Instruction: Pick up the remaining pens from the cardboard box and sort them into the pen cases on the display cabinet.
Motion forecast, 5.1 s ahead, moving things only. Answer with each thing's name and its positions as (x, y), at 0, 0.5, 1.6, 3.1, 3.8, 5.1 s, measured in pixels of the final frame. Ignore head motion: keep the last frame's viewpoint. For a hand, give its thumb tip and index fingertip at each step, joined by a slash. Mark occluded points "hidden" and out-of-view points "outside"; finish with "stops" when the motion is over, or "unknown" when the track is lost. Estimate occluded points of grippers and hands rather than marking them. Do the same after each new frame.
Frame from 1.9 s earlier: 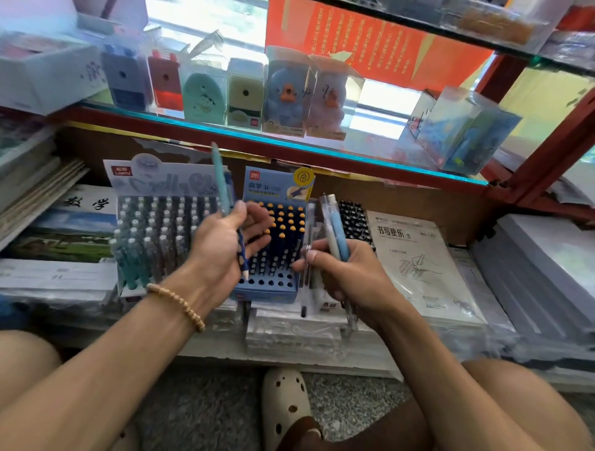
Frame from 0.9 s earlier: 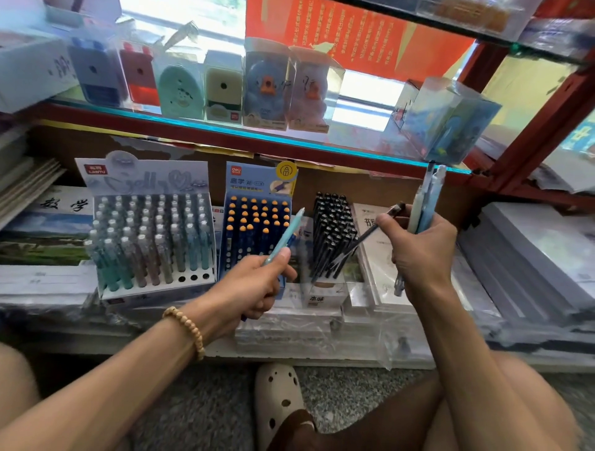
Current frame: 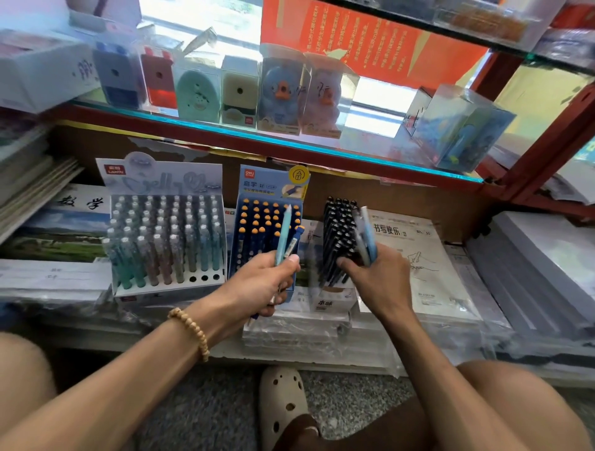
teal mechanical pencil: (283, 242) (290, 255) (185, 220) (196, 257) hidden hidden
light blue mechanical pencil: (370, 240) (339, 216) (282, 203) (225, 217) (197, 232) (197, 223)
black gel pen: hidden hidden hidden (214, 214) (179, 229) (231, 205)
pale whitish-green mechanical pencil: (362, 247) (331, 222) (278, 213) (223, 230) (201, 251) (243, 236)
dark blue pencil with orange end: (286, 256) (296, 271) (94, 214) (77, 252) (109, 232) (136, 246)
left hand: (296, 256)/(300, 273) (302, 277)/(300, 292) (133, 208)/(136, 209) (77, 234)/(89, 222) (150, 230)/(155, 230) (182, 246)/(179, 252)
right hand: (339, 253)/(351, 259) (301, 233)/(303, 236) (243, 223)/(248, 230) (203, 240)/(210, 244) (169, 273)/(178, 274) (194, 224)/(200, 227)

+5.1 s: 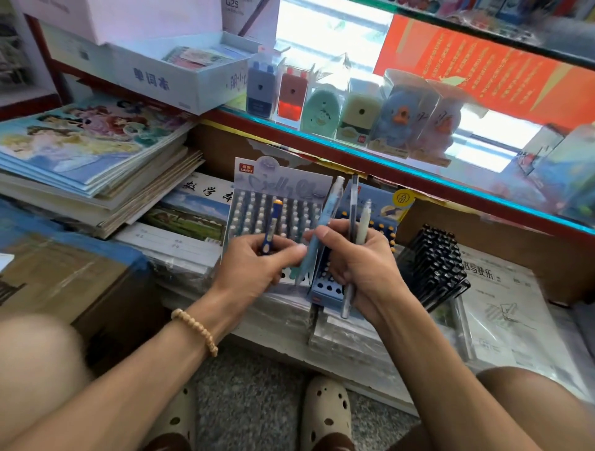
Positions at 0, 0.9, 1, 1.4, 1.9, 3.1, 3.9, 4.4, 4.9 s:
light blue mechanical pencil: (320, 229) (326, 248) (322, 250) (315, 252) (306, 259) hidden hidden hidden hidden
black gel pen: (352, 219) (352, 216) (346, 220) (336, 222) (330, 235) (425, 267) (444, 301) hidden hidden
pale whitish-green mechanical pencil: (358, 249) (361, 236) (356, 238) (345, 238) (338, 248) (495, 287) (486, 300) (497, 302) (363, 293)
dark blue pencil with orange end: (268, 238) (250, 261) (252, 259) (251, 259) (264, 266) (349, 272) (372, 294) (376, 277) (325, 265)
left hand: (303, 246)/(299, 251) (260, 243)/(275, 241) (264, 241)/(274, 236) (260, 240)/(263, 230) (275, 251)/(275, 244) (375, 278)/(373, 296) (379, 275)/(391, 295) (393, 280)/(391, 290) (351, 278)/(349, 278)
right hand: (317, 229)/(320, 232) (327, 239)/(335, 242) (324, 241)/(332, 242) (317, 246)/(324, 249) (309, 253)/(316, 258) (453, 254)/(445, 253) (445, 296)/(451, 303) (472, 270)/(459, 282) (343, 304)/(358, 313)

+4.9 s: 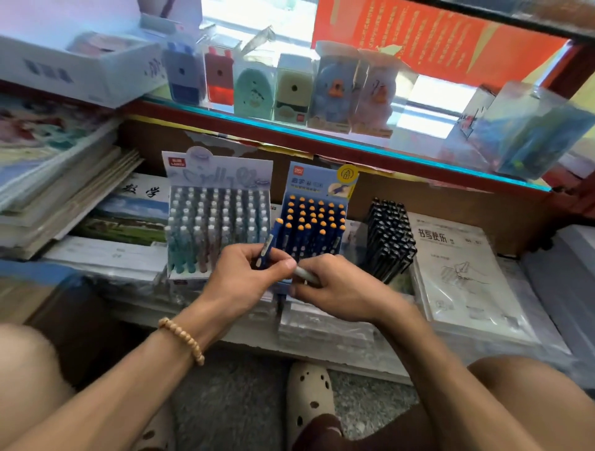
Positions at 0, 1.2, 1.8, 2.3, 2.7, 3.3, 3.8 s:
pale whitish-green mechanical pencil: (305, 275) (228, 249) (227, 247) hidden hidden hidden hidden
dark blue pencil with orange end: (264, 253) (159, 261) (179, 250) (278, 240) (323, 244) (323, 250) (317, 251)
left hand: (292, 262)/(290, 262) (156, 242)/(178, 231) (179, 249)/(180, 239) (270, 248)/(275, 243) (311, 254)/(312, 253) (292, 281)/(286, 277) (284, 297)/(278, 287)
right hand: (288, 289)/(303, 295) (236, 233)/(235, 221) (229, 222)/(234, 213) (283, 221)/(286, 219) (331, 227)/(335, 226) (330, 230)/(333, 230) (324, 236)/(325, 239)

